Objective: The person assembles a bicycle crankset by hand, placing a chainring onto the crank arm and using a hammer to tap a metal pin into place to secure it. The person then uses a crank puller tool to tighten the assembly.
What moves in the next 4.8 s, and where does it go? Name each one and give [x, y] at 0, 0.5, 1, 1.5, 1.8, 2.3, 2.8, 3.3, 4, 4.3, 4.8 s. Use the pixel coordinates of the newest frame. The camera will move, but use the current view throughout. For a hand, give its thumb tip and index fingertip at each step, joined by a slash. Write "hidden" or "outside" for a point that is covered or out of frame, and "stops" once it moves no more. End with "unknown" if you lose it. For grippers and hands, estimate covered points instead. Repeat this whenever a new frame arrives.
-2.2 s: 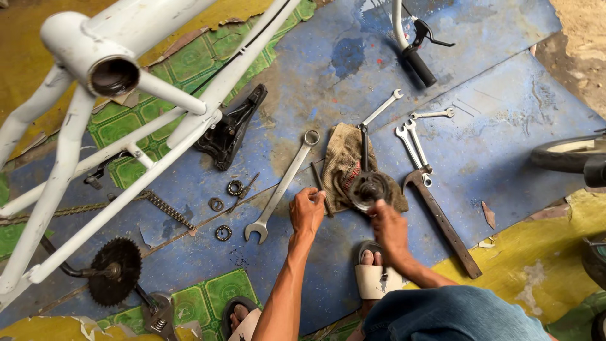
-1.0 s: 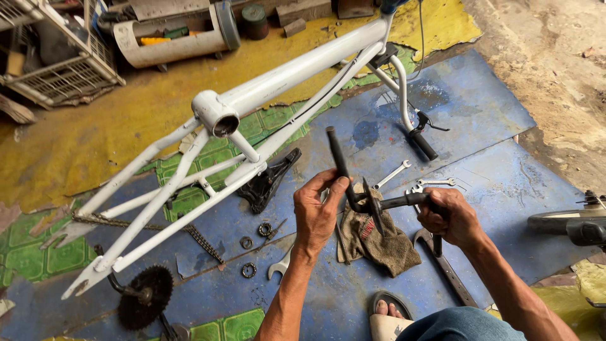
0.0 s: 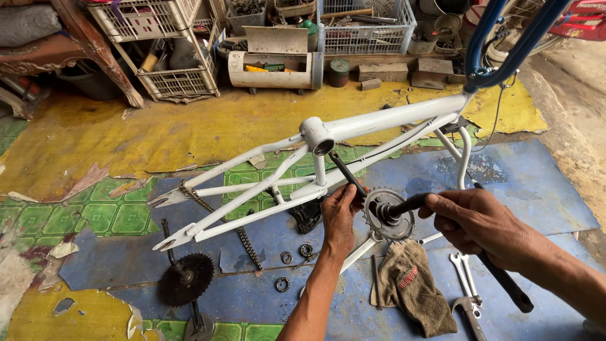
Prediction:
black one-piece crank with chainring: [389, 213] [360, 200] [386, 216] [389, 237] [383, 264] [378, 281] [407, 270] [403, 267] [377, 251] [369, 255] [363, 265]
left hand: [353, 187]/[360, 184] [330, 179]/[337, 174] [350, 191]/[355, 190] [353, 213]/[357, 217] [349, 247]/[354, 249] [359, 262]/[358, 263] [409, 268]/[410, 252] [394, 262]/[394, 251] [337, 243]/[343, 242] [332, 243]/[338, 243] [338, 236]/[341, 237]
right hand: [431, 196]/[423, 219] [388, 174]/[385, 200] [430, 201]/[429, 222] [426, 232]/[426, 250] [405, 279]/[410, 283] [409, 317]/[412, 314] [409, 319]/[407, 306] [400, 315]/[403, 305] [452, 288]/[433, 270] [447, 298]/[447, 289] [449, 338]/[439, 319]

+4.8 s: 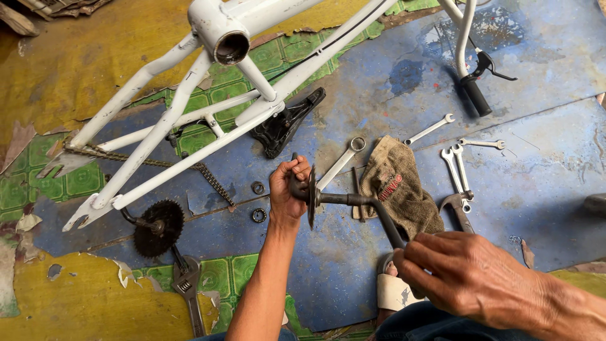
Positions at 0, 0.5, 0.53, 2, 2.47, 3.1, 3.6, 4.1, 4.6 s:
black one-piece crank with chainring: [317, 198] [318, 200] [318, 200] [333, 198] [336, 200] [364, 192] [389, 194] [386, 193] [391, 194]
left hand: [293, 161]/[297, 160] [282, 150]/[289, 151] [281, 150]/[288, 151] [277, 151]/[282, 146] [287, 162]/[293, 154] [326, 158]/[333, 167] [363, 155]/[367, 158] [352, 182]/[347, 185] [360, 188]/[356, 192]
right hand: [414, 284]/[403, 265] [433, 250]/[427, 244] [434, 247]/[427, 240] [405, 204]/[412, 195] [402, 207]/[408, 198] [425, 222]/[431, 219] [422, 251]/[429, 250] [411, 240]/[416, 234] [412, 245]/[417, 244]

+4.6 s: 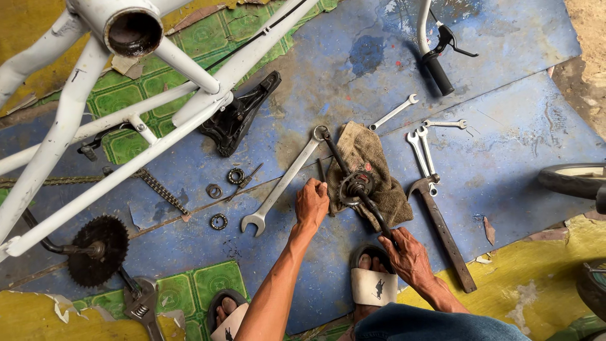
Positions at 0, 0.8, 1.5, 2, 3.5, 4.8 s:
black one-piece crank with chainring: [358, 187] [358, 191] [358, 203] [364, 206] stops
claw hammer: [442, 232] [442, 232] [442, 232] [439, 225] [473, 211] [496, 197]
thin metal punch rod: [324, 180] [324, 180] [324, 180] [318, 177] [412, 170] [415, 176]
left hand: [325, 182]/[321, 187] [352, 165]/[354, 161] [353, 175]/[351, 179] [323, 168]/[317, 176] [410, 186]/[402, 182] [406, 193]/[396, 190]
right hand: [383, 240]/[387, 237] [374, 256]/[386, 258] [370, 250]/[379, 249] [427, 219]/[442, 214] [446, 214]/[445, 206] [478, 201]/[471, 193]

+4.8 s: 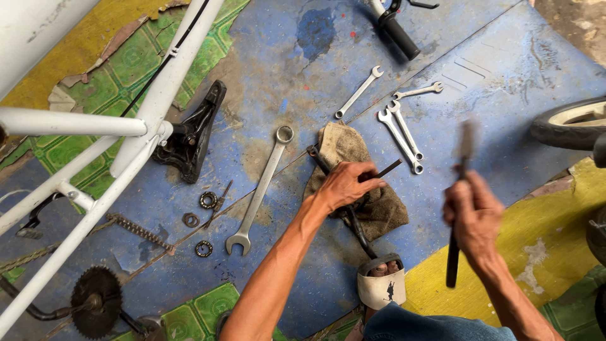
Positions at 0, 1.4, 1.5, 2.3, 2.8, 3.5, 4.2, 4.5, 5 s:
claw hammer: [460, 199] [480, 181] [457, 197] [444, 211] [456, 192] [403, 190] [379, 200] [391, 208] [350, 196]
thin metal punch rod: [383, 171] [381, 168] [381, 168] [377, 173] [372, 173] [344, 180] [325, 183] [316, 179] [310, 186]
left hand: [383, 184]/[373, 182] [380, 182]/[375, 179] [380, 182]/[375, 178] [376, 186]/[371, 182] [371, 186]/[366, 183] [352, 190]/[347, 184] [332, 192]/[329, 186] [328, 186]/[326, 184] [323, 190]/[324, 189]
right hand: [457, 184]/[449, 174] [470, 174]/[464, 160] [452, 182]/[444, 175] [431, 195]/[433, 183] [445, 179]/[442, 160] [395, 193]/[395, 169] [367, 203]/[365, 178] [376, 208]/[382, 184] [335, 207]/[334, 175]

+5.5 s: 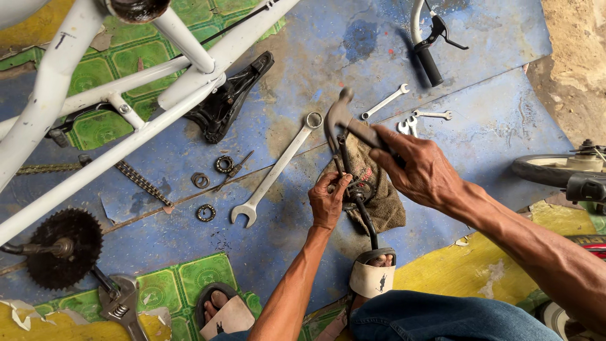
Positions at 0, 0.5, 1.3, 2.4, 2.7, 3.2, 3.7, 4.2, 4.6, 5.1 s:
claw hammer: [388, 150] [385, 173] [432, 201] [448, 221] [445, 225] [428, 194] stops
thin metal punch rod: [339, 168] [334, 182] [326, 177] [409, 175] [406, 174] [359, 178] [343, 202] [328, 226] stops
left hand: [348, 177]/[346, 176] [345, 181]/[343, 180] [334, 183]/[327, 187] [398, 186]/[394, 184] [395, 186]/[389, 184] [368, 176]/[363, 179] [343, 210]/[343, 199] [349, 218]/[349, 212] [332, 207]/[332, 197] [342, 218]/[349, 198]
right hand: [375, 156]/[373, 132] [362, 180]/[365, 172] [421, 181]/[426, 177] [455, 194]/[449, 189] [450, 196]/[441, 193] [430, 181]/[447, 163] [356, 193]/[367, 210] [352, 202]/[370, 200] [350, 210]/[365, 202] [351, 211]/[366, 197]

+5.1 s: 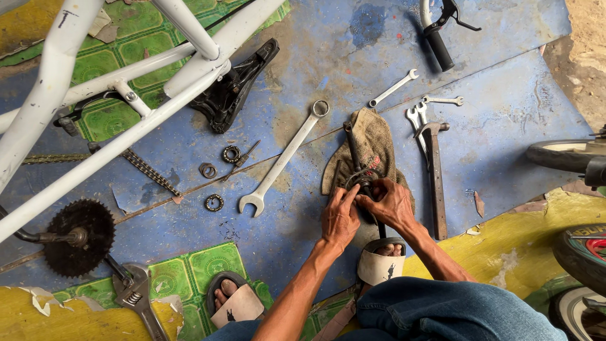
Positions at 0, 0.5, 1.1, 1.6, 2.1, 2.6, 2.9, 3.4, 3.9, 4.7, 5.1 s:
black one-piece crank with chainring: [363, 183] [363, 184] [364, 181] [358, 185] [340, 179] [329, 178] [331, 179] [331, 178] [326, 179] stops
left hand: [350, 205]/[356, 185] [350, 204]/[353, 186] [354, 162]/[338, 151] [354, 148]/[354, 153] [349, 143]/[333, 170] [330, 148]/[322, 174] [333, 148]/[322, 176] [329, 149]/[322, 173] [321, 149]/[318, 172] [325, 152]/[320, 176] [325, 152]/[320, 176]
right hand: [359, 197]/[374, 184] [358, 195]/[371, 191] [360, 201]/[374, 183] [374, 211]/[374, 200] [348, 194]/[345, 165] [330, 194]/[328, 170] [331, 196]/[329, 167] [329, 193]/[332, 164] [325, 199]/[329, 166] stops

